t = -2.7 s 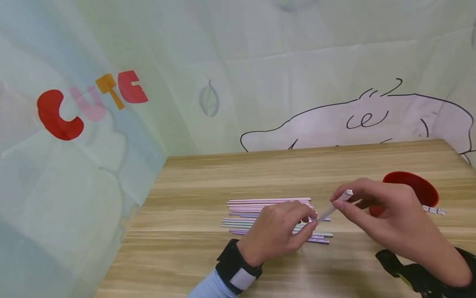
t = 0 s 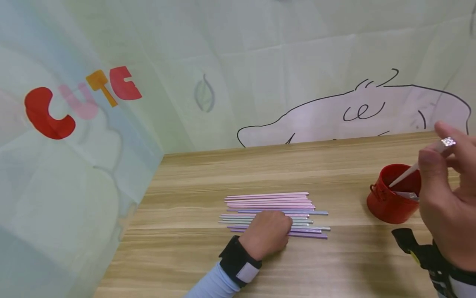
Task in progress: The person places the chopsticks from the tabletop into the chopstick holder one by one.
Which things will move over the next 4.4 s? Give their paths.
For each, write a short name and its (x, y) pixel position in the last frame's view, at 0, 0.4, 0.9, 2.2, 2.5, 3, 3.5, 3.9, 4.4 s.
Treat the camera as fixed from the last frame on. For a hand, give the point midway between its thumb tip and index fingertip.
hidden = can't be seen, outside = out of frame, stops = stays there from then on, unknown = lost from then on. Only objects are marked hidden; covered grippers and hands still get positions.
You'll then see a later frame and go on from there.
pale pink chopstick: (418, 166) (407, 172) hidden hidden hidden hidden hidden hidden hidden
purple chopstick: (280, 234) (280, 235) (280, 236) (302, 230) (306, 228) (310, 219) (313, 212) stops
left hand: (272, 229) (273, 228) (273, 230) (287, 228) (291, 227) (293, 219) (297, 215) (297, 213) (300, 212)
right hand: (419, 138) (405, 141) (395, 149) (374, 159) (367, 161) (347, 173) (328, 184) (317, 196) (318, 203)

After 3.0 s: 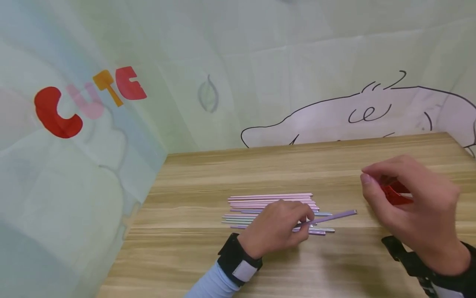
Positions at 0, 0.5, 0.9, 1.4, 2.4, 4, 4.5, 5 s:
purple chopstick: (315, 221) (319, 214) (318, 211) (320, 212) (368, 187) hidden (419, 176) (407, 155)
left hand: (298, 221) (302, 217) (302, 215) (305, 214) (301, 216) (282, 230) stops
right hand: (354, 176) (335, 187) (324, 199) (324, 205) (367, 173) unknown

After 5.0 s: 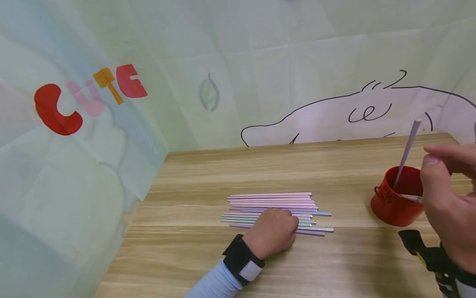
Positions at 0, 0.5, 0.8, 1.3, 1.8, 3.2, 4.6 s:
purple chopstick: (277, 230) (277, 234) (277, 236) (285, 234) (300, 231) (317, 216) (355, 195)
left hand: (281, 227) (281, 229) (282, 231) (289, 229) (300, 227) (306, 216) (304, 217)
right hand: (419, 148) (413, 154) (410, 155) (396, 162) (380, 172) (318, 214) (353, 184)

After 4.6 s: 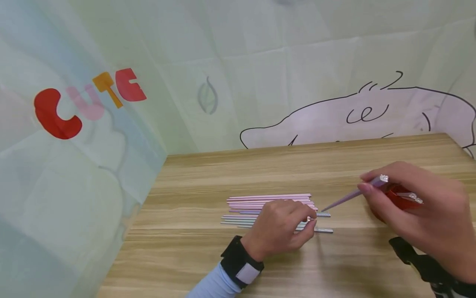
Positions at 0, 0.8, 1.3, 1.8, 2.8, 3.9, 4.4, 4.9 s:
purple chopstick: (353, 195) (425, 164) (416, 169) hidden hidden hidden hidden hidden
pale green chopstick: (287, 228) (287, 228) (287, 228) (287, 228) (287, 228) (289, 234) (307, 231) (320, 221)
left hand: (303, 218) (300, 221) (297, 221) (294, 222) (282, 225) (284, 231) (294, 228) (302, 221)
right hand: (351, 184) (419, 150) (402, 146) (403, 146) (377, 159) (348, 177) (342, 181) (335, 184)

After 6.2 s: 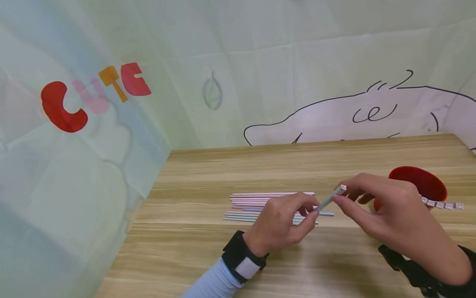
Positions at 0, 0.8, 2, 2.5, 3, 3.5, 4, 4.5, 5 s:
pale green chopstick: (326, 202) (353, 184) (417, 168) (421, 167) (409, 169) (394, 180) hidden hidden hidden
pale green chopstick: hidden (269, 222) (269, 222) (269, 222) (269, 222) (269, 224) (269, 225) (273, 228) (280, 227)
left hand: (307, 209) (305, 211) (289, 217) (281, 221) (280, 220) (280, 220) (281, 222) (285, 225) (293, 226)
right hand: (324, 200) (358, 175) (418, 153) (424, 147) (400, 150) (401, 154) (391, 158) (377, 166) (368, 173)

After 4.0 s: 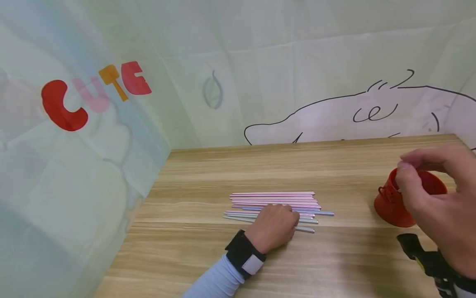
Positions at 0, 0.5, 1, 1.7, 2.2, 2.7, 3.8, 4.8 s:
pale green chopstick: (269, 224) (273, 227) (281, 227) (292, 225) (300, 219) (309, 213) (315, 209) (354, 188)
left hand: (281, 221) (286, 225) (293, 225) (304, 221) (308, 216) (308, 209) (305, 205) (299, 205)
right hand: (392, 158) (378, 165) (369, 173) (349, 181) (335, 186) (324, 192) (317, 202) (351, 175)

